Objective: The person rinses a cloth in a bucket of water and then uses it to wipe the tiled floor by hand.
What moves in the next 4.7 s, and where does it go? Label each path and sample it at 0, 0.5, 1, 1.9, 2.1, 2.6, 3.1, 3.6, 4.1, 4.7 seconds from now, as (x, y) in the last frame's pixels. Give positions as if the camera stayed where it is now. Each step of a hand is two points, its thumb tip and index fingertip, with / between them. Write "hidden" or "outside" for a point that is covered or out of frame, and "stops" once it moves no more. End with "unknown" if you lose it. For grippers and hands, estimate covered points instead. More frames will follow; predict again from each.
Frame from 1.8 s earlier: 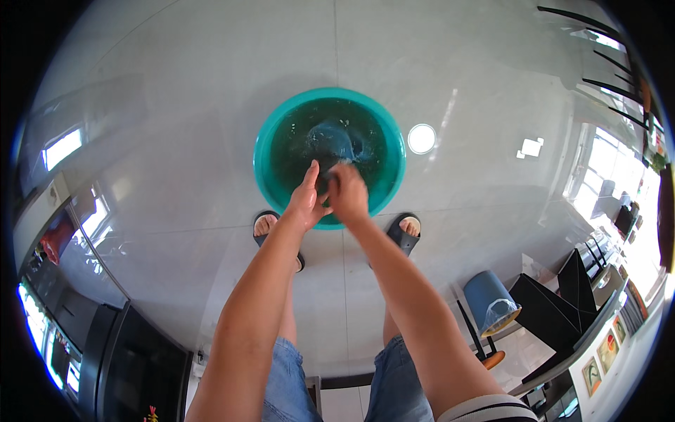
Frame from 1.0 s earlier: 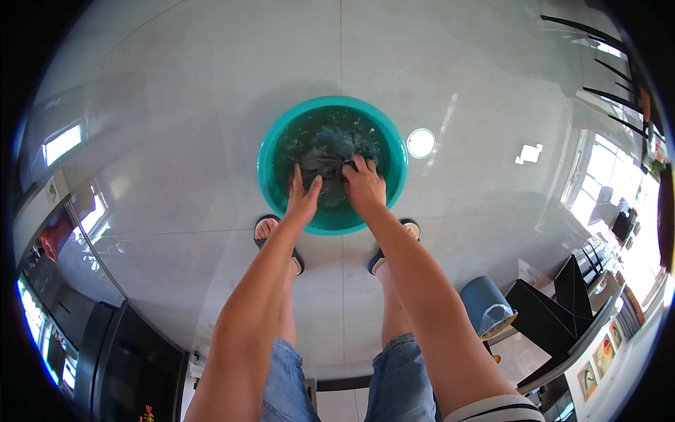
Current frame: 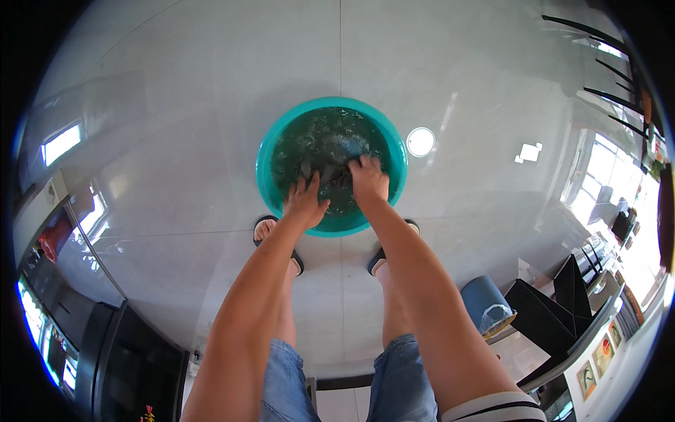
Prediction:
gray cleaning cloth: (332, 180) (311, 209) (328, 183) (333, 201) (338, 205) (355, 195) (343, 243) (344, 202) (333, 226) (325, 216)
left hand: (329, 199)/(311, 169) (307, 183)/(318, 190) (324, 198)/(312, 168) (315, 176)/(338, 190) (334, 176)/(347, 188) (349, 199)/(348, 187) (367, 267)/(365, 249) (338, 204)/(335, 185) (347, 244)/(344, 241) (338, 232)/(324, 209)
right hand: (353, 172)/(353, 166) (298, 253)/(301, 236) (343, 175)/(339, 169) (310, 231)/(321, 226) (342, 177)/(350, 183) (360, 164)/(354, 174) (364, 246)/(328, 244) (350, 214)/(350, 203) (368, 251)/(345, 211) (345, 230)/(338, 221)

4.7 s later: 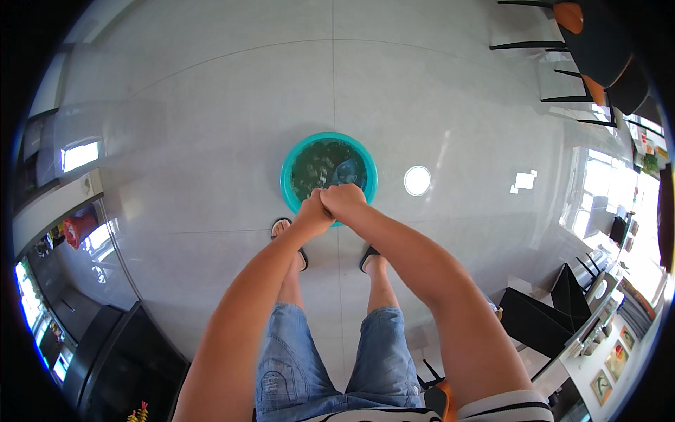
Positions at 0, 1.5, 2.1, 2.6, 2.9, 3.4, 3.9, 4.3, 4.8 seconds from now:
gray cleaning cloth: (325, 200) outside outside outside outside outside outside outside outside
left hand: (333, 211)/(324, 198) outside outside outside outside outside outside outside outside
right hand: (336, 209)/(333, 203) outside/(426, 410) outside outside outside outside outside outside outside

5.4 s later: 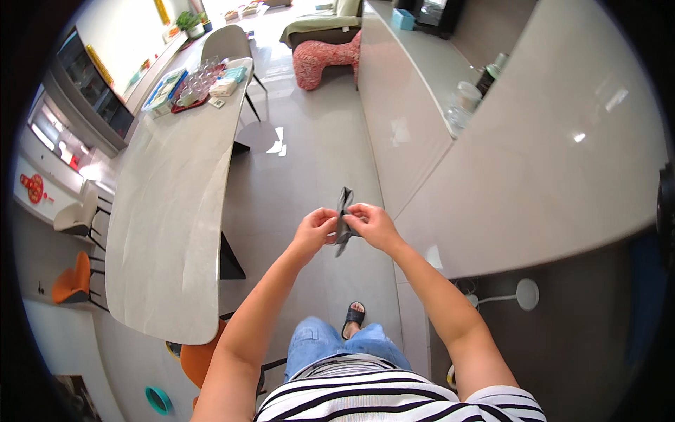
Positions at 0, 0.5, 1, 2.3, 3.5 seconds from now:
gray cleaning cloth: (344, 222) (317, 142) (322, 100) (323, 105) (304, 103)
left hand: (335, 218)/(338, 217) (311, 150)/(309, 143) (311, 101)/(310, 101) (310, 126)/(298, 115) (291, 133)/(276, 125)
right hand: (347, 217)/(348, 212) (334, 130)/(325, 130) (333, 94)/(329, 94) (319, 112)/(320, 106) (305, 109)/(303, 103)

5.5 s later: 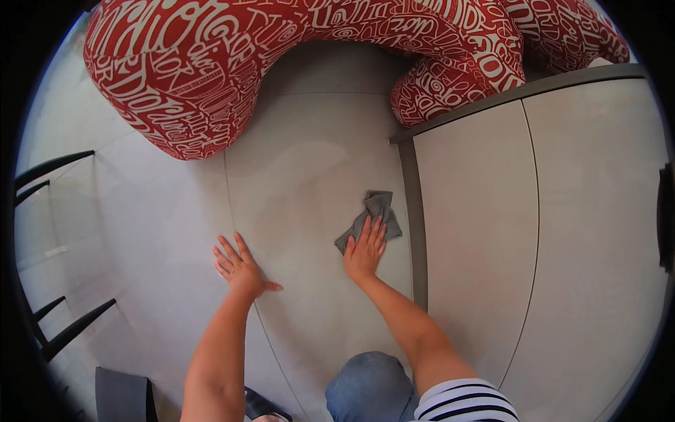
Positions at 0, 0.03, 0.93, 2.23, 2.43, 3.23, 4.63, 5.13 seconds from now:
gray cleaning cloth: (371, 223) (371, 216) (378, 242) (171, 301) (222, 380) (161, 359) (257, 352) (275, 363)
left hand: (280, 291)/(232, 234) (280, 291)/(232, 235) (263, 286)/(225, 245) (214, 391)/(191, 378) (212, 396)/(187, 389) (211, 419)/(190, 408) (254, 385)/(211, 366) (255, 384)/(210, 362)
right hand: (352, 231)/(370, 211) (352, 227)/(369, 206) (347, 262)/(362, 240) (197, 327)/(176, 314) (240, 375)/(221, 381) (183, 374)/(164, 369) (281, 348)/(257, 357) (303, 372)/(276, 368)

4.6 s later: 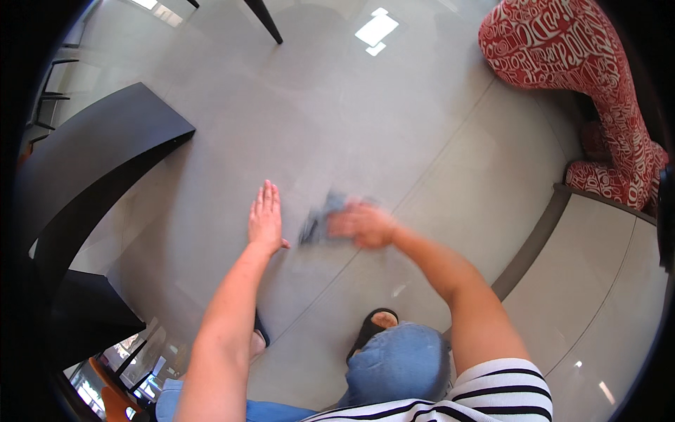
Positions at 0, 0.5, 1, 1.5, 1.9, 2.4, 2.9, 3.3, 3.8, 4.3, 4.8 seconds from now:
gray cleaning cloth: (331, 219) (332, 244) (381, 260) (404, 234) (374, 274) (389, 293) (417, 261) (434, 246) (425, 257) (446, 280) (413, 325)
left hand: (280, 247)/(267, 188) (280, 246)/(269, 185) (281, 240)/(270, 179) (282, 232)/(274, 172) (327, 293)/(353, 246) (338, 307)/(360, 254) (333, 301)/(357, 250) (324, 293)/(340, 233) (326, 290)/(343, 230) (347, 313)/(377, 265) (343, 314)/(374, 265)
right hand: (355, 236)/(328, 222) (343, 276)/(331, 249) (340, 273)/(368, 256) (367, 250)/(393, 234) (356, 293)/(374, 275) (366, 306)/(386, 293) (391, 277)/(409, 262) (398, 265)/(409, 247) (396, 277)/(412, 261) (418, 287)/(442, 277) (391, 318)/(416, 317)

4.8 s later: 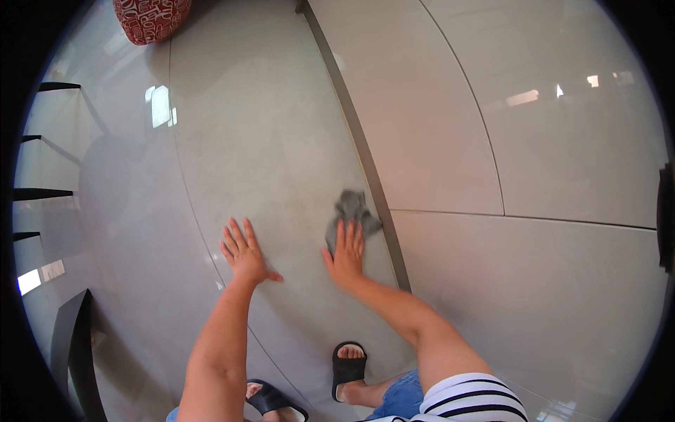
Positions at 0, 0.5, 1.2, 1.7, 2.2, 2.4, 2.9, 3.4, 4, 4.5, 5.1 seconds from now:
gray cleaning cloth: (351, 219) (378, 263) (297, 226) (327, 216) (363, 182) (375, 246) (338, 259) (274, 319) (252, 338) (222, 299) (191, 308)
right hand: (328, 239)/(341, 211) (347, 269)/(372, 255) (302, 267)/(295, 241) (315, 254)/(318, 228) (351, 213)/(358, 188) (361, 271)/(369, 248) (351, 276)/(342, 263) (300, 326)/(282, 319) (278, 339)/(263, 340) (247, 312)/(233, 312) (218, 318)/(203, 319)

